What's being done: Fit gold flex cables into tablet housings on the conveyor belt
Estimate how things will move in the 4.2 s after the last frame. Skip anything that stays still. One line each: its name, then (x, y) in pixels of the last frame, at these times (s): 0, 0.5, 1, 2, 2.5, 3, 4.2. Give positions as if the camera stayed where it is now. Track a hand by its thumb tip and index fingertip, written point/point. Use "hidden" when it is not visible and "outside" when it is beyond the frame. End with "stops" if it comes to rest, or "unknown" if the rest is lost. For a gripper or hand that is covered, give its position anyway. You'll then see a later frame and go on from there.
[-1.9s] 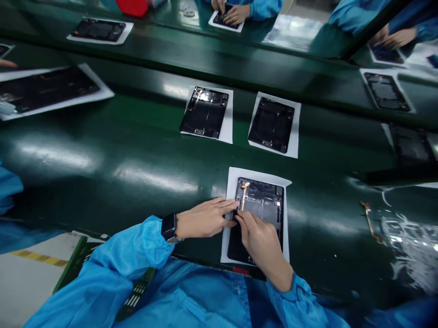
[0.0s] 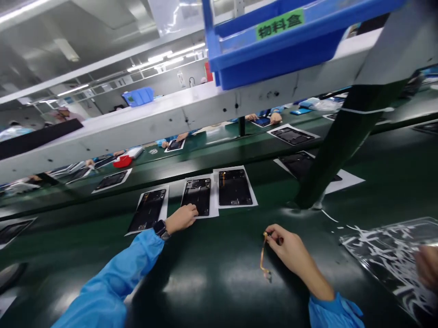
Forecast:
black tablet housing on white sheet: (196, 196) (185, 201) (193, 306) (191, 310) (196, 311) (196, 305) (197, 299)
gold flex cable: (263, 256) (244, 260) outside (192, 263) stops
left hand: (194, 220)/(196, 218) (188, 217)/(192, 218) outside (185, 284)/(188, 274) (187, 286)/(192, 283) (186, 289)/(191, 284) (187, 295)/(192, 287)
right hand: (267, 237)/(266, 236) (257, 253)/(258, 248) outside (194, 248)/(192, 249) (194, 252)/(198, 240) (194, 249)/(198, 240) (195, 247)/(198, 240)

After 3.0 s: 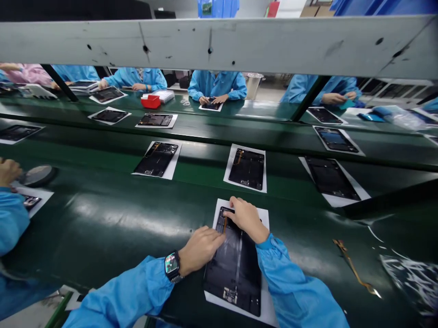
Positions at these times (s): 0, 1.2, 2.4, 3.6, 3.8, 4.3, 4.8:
black tablet housing on white sheet: (235, 260) (237, 256) (235, 256) (237, 253) stops
right hand: (226, 213)/(232, 207) (228, 212)/(233, 207) (225, 241)/(225, 239) (227, 214)/(233, 217) stops

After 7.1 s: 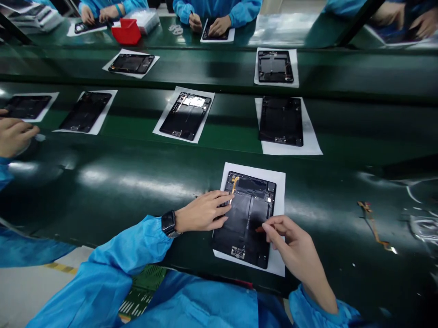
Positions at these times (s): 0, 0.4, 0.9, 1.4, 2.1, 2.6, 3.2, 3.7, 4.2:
black tablet housing on white sheet: (245, 219) (241, 220) (236, 217) (234, 217) (233, 218) (234, 219) (246, 229) (256, 222) (299, 128)
gold flex cable: (233, 189) (233, 190) (233, 191) (233, 192) (232, 191) (233, 191) (228, 196) stops
left hand: (227, 218)/(233, 210) (222, 221)/(232, 212) (217, 214)/(224, 201) (222, 222)/(226, 197) (222, 223)/(226, 197) (222, 225)/(226, 199) (233, 191)/(237, 181) (246, 170)/(243, 173) (305, 99)/(305, 89)
right hand: (266, 226)/(266, 227) (247, 218)/(242, 212) (232, 211)/(225, 210) (232, 214)/(227, 209) (226, 210)/(223, 211) (230, 210)/(225, 211) (260, 193)/(256, 188) unknown

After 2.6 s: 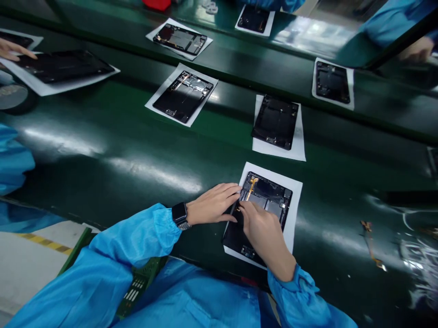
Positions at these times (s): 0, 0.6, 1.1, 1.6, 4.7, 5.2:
black tablet housing on white sheet: (259, 220) (304, 247) (305, 239) (346, 142) (320, 130) (320, 130)
black tablet housing on white sheet: (276, 122) (276, 122) (276, 122) (276, 122) (253, 230) (261, 244)
gold flex cable: (250, 190) (316, 112) stops
gold flex cable: (370, 246) (370, 246) hidden hidden hidden (334, 254)
left hand: (237, 222)/(245, 197) (255, 191)/(259, 182) (266, 172)/(261, 175) (337, 113)/(338, 103) (260, 181)/(256, 180) (252, 190)/(249, 192)
right hand: (247, 210)/(240, 209) (288, 198)/(282, 193) unknown

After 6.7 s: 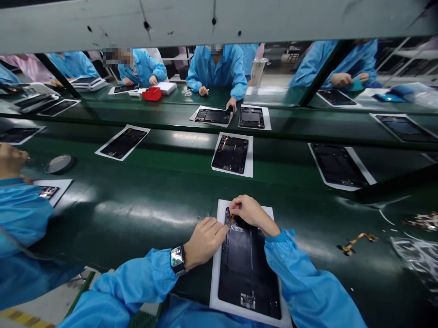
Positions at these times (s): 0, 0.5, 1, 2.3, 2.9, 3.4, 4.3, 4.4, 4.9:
gold flex cable: (231, 221) (231, 224) (233, 224) (232, 228) (231, 228) (233, 224) (234, 230) stops
left hand: (225, 232)/(228, 230) (229, 238)/(233, 236) (229, 240)/(234, 236) (232, 247)/(234, 244) (232, 247)/(234, 244) (233, 252)/(234, 243) (224, 245)/(232, 231) (224, 248)/(232, 230) (226, 257)/(234, 228)
right hand: (233, 211)/(231, 212) (232, 213)/(236, 207) (232, 216)/(235, 209) (233, 215)/(236, 208) (233, 215)/(236, 209) (249, 217)/(237, 218) (240, 251)/(235, 253) (237, 251)/(232, 252) (231, 251)/(227, 249)

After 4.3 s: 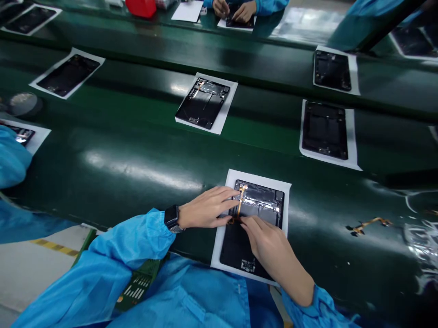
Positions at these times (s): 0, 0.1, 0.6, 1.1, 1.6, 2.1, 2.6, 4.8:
black tablet housing on white sheet: (252, 230) (251, 229) (248, 228) (245, 226) (245, 230) (243, 227) (261, 238) (204, 85)
black tablet housing on white sheet: (325, 129) (325, 129) (325, 129) (325, 129) (325, 129) (325, 129) (325, 129) (315, 268)
gold flex cable: (240, 201) (239, 201) (233, 202) (228, 200) (229, 203) (228, 201) (187, 71) (187, 71)
left hand: (230, 216)/(241, 204) (230, 219)/(242, 203) (231, 227)/(244, 201) (231, 227)/(242, 200) (232, 225)/(243, 199) (230, 227)/(243, 201) (248, 180)/(246, 178) (261, 251)/(272, 230)
right hand: (248, 225)/(241, 225) (245, 224)/(238, 224) (238, 224)/(233, 220) (240, 227)/(236, 221) (239, 223)/(234, 221) (234, 221)/(231, 221) (332, 222)/(327, 224) (342, 312)/(334, 301)

